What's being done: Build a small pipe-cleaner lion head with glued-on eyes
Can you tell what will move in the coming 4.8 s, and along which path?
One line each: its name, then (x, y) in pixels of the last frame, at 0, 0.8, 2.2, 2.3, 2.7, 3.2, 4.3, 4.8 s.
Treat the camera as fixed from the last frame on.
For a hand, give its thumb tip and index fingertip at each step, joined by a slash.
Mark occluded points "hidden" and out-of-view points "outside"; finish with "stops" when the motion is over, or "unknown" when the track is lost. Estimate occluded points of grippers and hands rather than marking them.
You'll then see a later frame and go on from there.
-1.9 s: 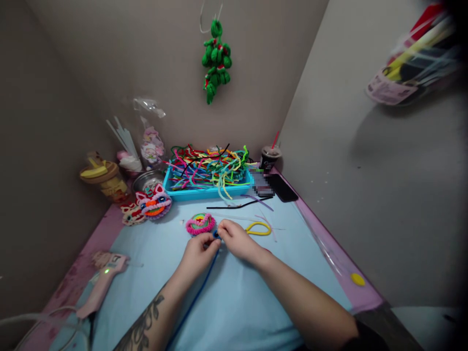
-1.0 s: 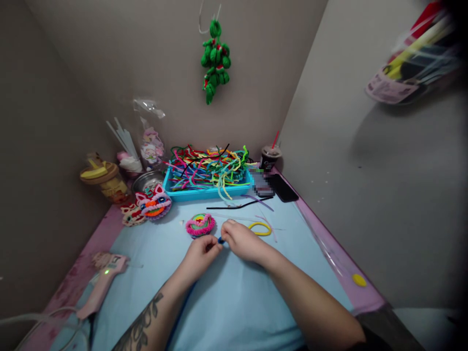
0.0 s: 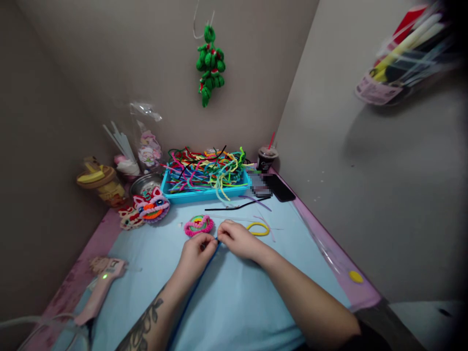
blue and black coiled pipe-cleaner eye: (217, 240) (210, 230) stops
long blue pipe cleaner: (193, 292) (197, 285) (212, 295) (215, 294) (213, 296) (212, 294) (207, 293) (205, 294)
left hand: (217, 242)/(216, 247) (209, 234)/(209, 237) (211, 238)/(206, 229) (211, 239)/(207, 229) (210, 237)/(208, 227) (212, 239)/(207, 232) stops

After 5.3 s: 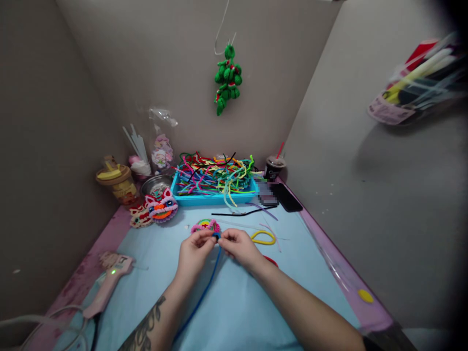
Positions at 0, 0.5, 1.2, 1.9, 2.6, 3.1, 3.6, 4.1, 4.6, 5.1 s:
blue and black coiled pipe-cleaner eye: (217, 236) (213, 235) (207, 232) (211, 233) (212, 234) (212, 235) (210, 232) (209, 232) (216, 238) (218, 238)
long blue pipe cleaner: (204, 294) (204, 291) (198, 291) (192, 292) (195, 285) (208, 263) (218, 247) stops
scissors with red and yellow handles: (258, 244) (258, 244) (255, 252) (231, 276) (227, 274) (228, 277) (232, 278) (241, 234) (248, 230) (248, 230)
left hand: (218, 240)/(213, 235) (215, 237)/(211, 233) (206, 235)/(204, 230) (206, 237)/(211, 230) (207, 238)/(210, 231) (208, 237)/(211, 231) (208, 236)/(210, 231) (209, 236)/(204, 232) (217, 242)/(212, 239) (218, 241)/(212, 239)
right hand: (218, 240)/(222, 244) (227, 232)/(227, 232) (268, 270)/(263, 249) (238, 272)/(231, 285) (223, 274)/(227, 286) (223, 283)/(225, 299) (244, 261)/(226, 284) (244, 241)/(248, 233) (221, 236)/(220, 239) (220, 236)/(224, 241)

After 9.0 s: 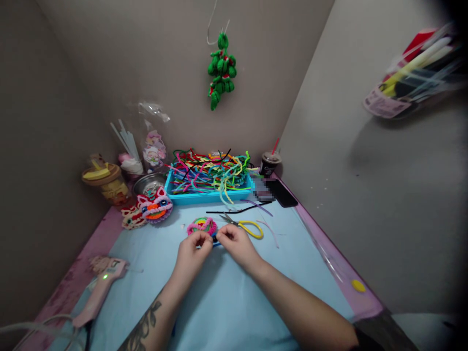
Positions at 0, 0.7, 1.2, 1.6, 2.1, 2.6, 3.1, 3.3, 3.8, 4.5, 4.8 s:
blue and black coiled pipe-cleaner eye: (215, 238) (214, 240) (214, 235) (214, 236) (217, 231) (224, 255) (224, 228) (220, 231) (213, 239) (216, 237) (217, 235)
left hand: (210, 240)/(211, 245) (209, 242)/(209, 247) (211, 237)/(210, 243) (213, 239)/(211, 244) (212, 234)/(212, 236) (216, 242)/(214, 249) (214, 236)/(212, 244) (212, 234)/(211, 234) (214, 239)/(208, 230) (214, 238)/(212, 228) (217, 241)/(216, 242)
right hand: (218, 235)/(219, 240) (219, 236)/(219, 242) (217, 232)/(221, 237) (215, 236)/(219, 239) (221, 230)/(223, 235) (236, 262)/(223, 264) (228, 226)/(228, 233) (226, 232)/(223, 235) (222, 243)/(214, 241) (219, 235)/(222, 239) (220, 232)/(223, 237)

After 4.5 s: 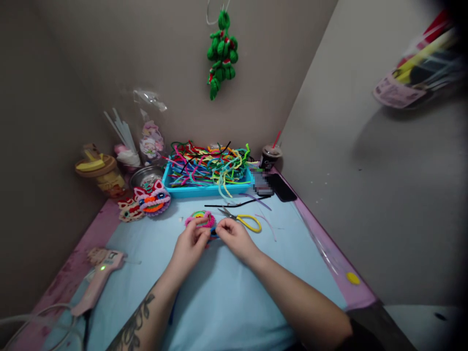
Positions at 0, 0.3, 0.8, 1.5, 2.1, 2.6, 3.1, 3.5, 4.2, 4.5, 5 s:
left hand: (211, 232)/(209, 222) (215, 235)/(213, 236) (211, 231)/(211, 237) (213, 232)/(212, 238) (213, 233)/(211, 240) (213, 236)/(213, 238) (211, 232)/(210, 238) (213, 235)/(212, 241) (215, 235)/(211, 243) (214, 233)/(211, 239) (211, 229)/(208, 237)
right hand: (216, 229)/(219, 233) (217, 226)/(220, 231) (215, 225)/(217, 230) (217, 232)/(211, 230) (217, 236)/(210, 225) (217, 231)/(219, 233) (215, 230)/(219, 235) (215, 233)/(220, 237) (216, 228)/(222, 233) (215, 227)/(220, 233) (216, 226)/(218, 229)

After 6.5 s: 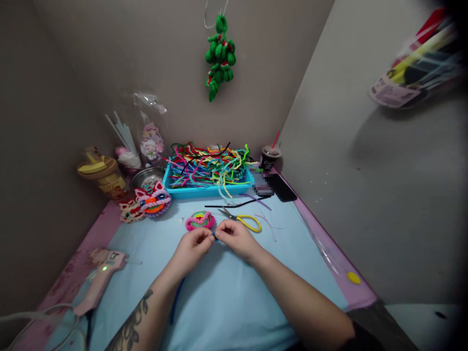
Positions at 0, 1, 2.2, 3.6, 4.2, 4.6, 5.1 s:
left hand: (216, 239)/(210, 245) (214, 234)/(211, 240) (211, 231)/(211, 233) (212, 235)/(216, 235) stops

